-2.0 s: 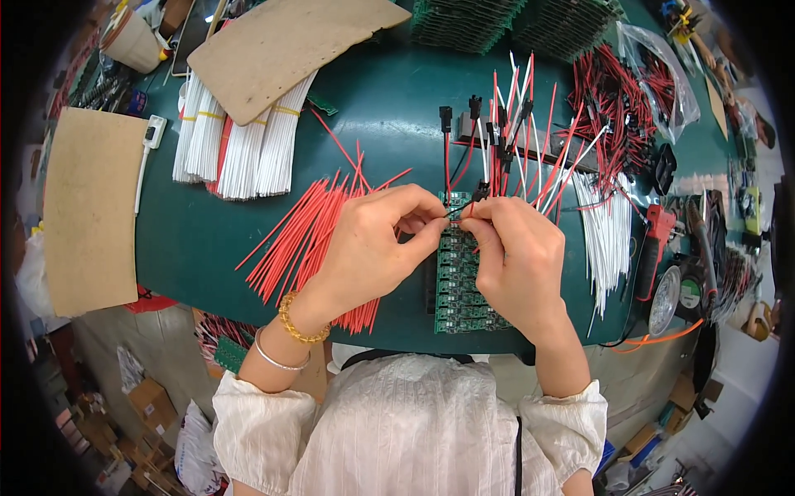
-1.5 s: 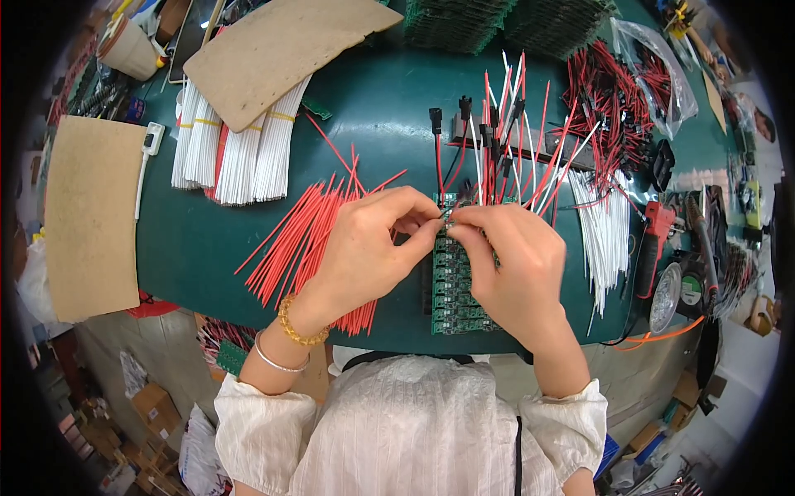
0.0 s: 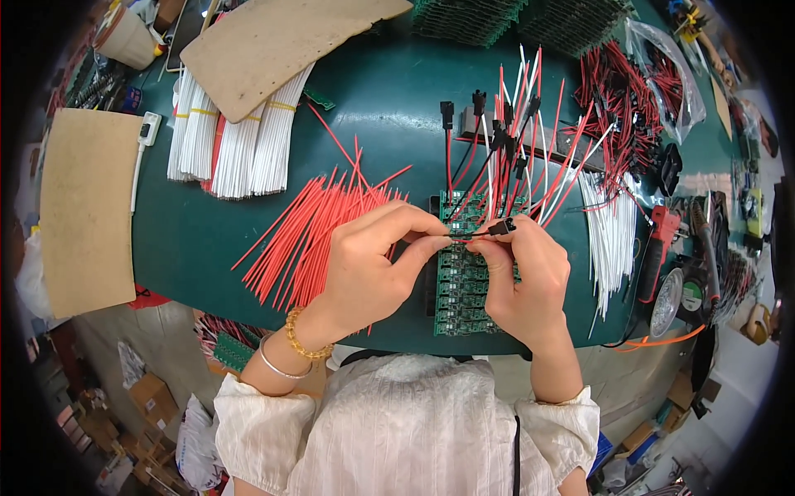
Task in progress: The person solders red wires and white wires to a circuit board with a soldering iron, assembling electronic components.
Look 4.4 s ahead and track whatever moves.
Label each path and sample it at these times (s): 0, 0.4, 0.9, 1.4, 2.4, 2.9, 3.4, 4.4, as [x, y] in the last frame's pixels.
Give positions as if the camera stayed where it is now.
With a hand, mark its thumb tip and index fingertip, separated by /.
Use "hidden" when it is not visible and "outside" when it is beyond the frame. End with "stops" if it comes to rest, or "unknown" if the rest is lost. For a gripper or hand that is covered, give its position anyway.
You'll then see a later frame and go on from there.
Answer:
red and black wire with black connector: [478, 233] [480, 233] [605, 213] [618, 246] [476, 222] [477, 224] [459, 206] [452, 203]
left hand: [438, 238]/[437, 228] [441, 237]/[439, 229] [437, 235]/[426, 234] [485, 286]/[479, 275] [442, 253]/[438, 243] [437, 256]/[436, 247] [442, 258]/[437, 251] [297, 254]/[290, 246]
right hand: [478, 239]/[488, 237] [497, 244]/[505, 244] [603, 204]/[604, 219] [620, 232]/[614, 240] [476, 244]/[483, 239] [472, 247]/[479, 243] [476, 259]/[477, 246] [613, 256]/[618, 262]

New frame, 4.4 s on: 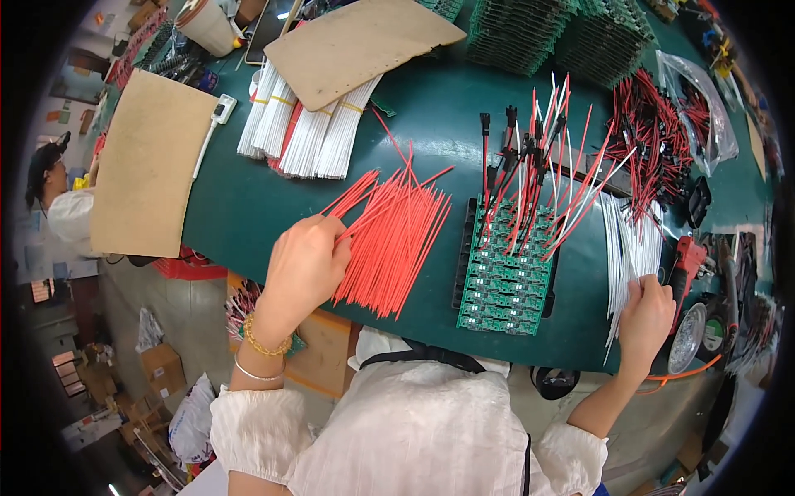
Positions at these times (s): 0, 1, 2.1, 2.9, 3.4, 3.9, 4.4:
small bunch of red wires: [354, 213] [246, 245] [494, 262] [526, 261] [522, 262] [545, 301] [547, 307]
small bunch of white wires: [631, 267] [638, 315] [575, 293] [569, 265] [617, 302] [606, 314] [606, 310]
left hand: [342, 239]/[337, 230] [284, 245]/[291, 233] [487, 266]/[487, 253] [493, 264]/[499, 250] [515, 281]/[515, 266] [523, 273]/[536, 258] [521, 271]/[534, 258]
right hand: [638, 284]/[642, 290] [628, 309]/[628, 305] [517, 273]/[533, 272] [517, 270]/[530, 260] [568, 280]/[577, 275] [552, 280]/[564, 273] [550, 277]/[564, 271]

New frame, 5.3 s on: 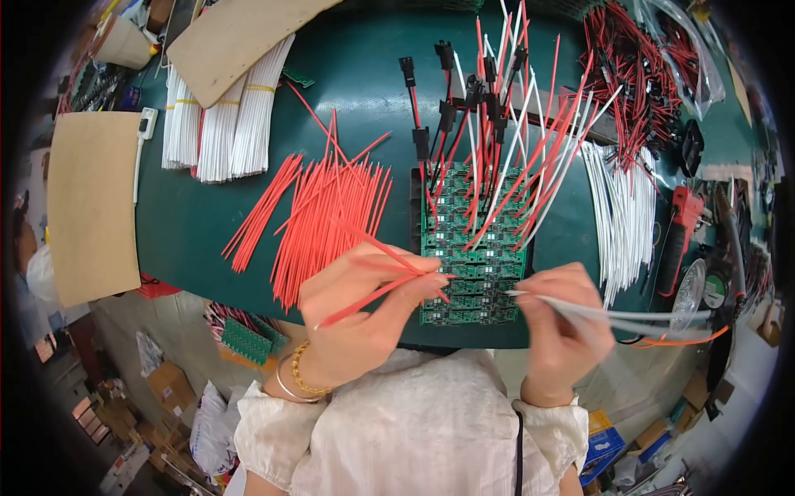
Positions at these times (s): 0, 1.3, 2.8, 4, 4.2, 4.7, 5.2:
small bunch of red wires: [379, 283] [467, 310] [489, 308] [461, 308] [483, 307] [494, 319] [501, 328]
small bunch of white wires: [596, 312] [544, 239] [574, 286] [581, 314] [552, 330] [548, 330] [495, 285]
left hand: [433, 280]/[426, 266] [444, 271]/[446, 255] [497, 280]/[493, 264] [442, 288]/[439, 277] [451, 289]/[448, 272] [451, 284]/[452, 270] [457, 288]/[459, 272]
right hand: [518, 287]/[531, 276] [483, 269]/[496, 251] [529, 267]/[537, 261] [497, 288]/[514, 271] [483, 281]/[495, 271] [484, 277]/[493, 271] [478, 281]/[488, 268]

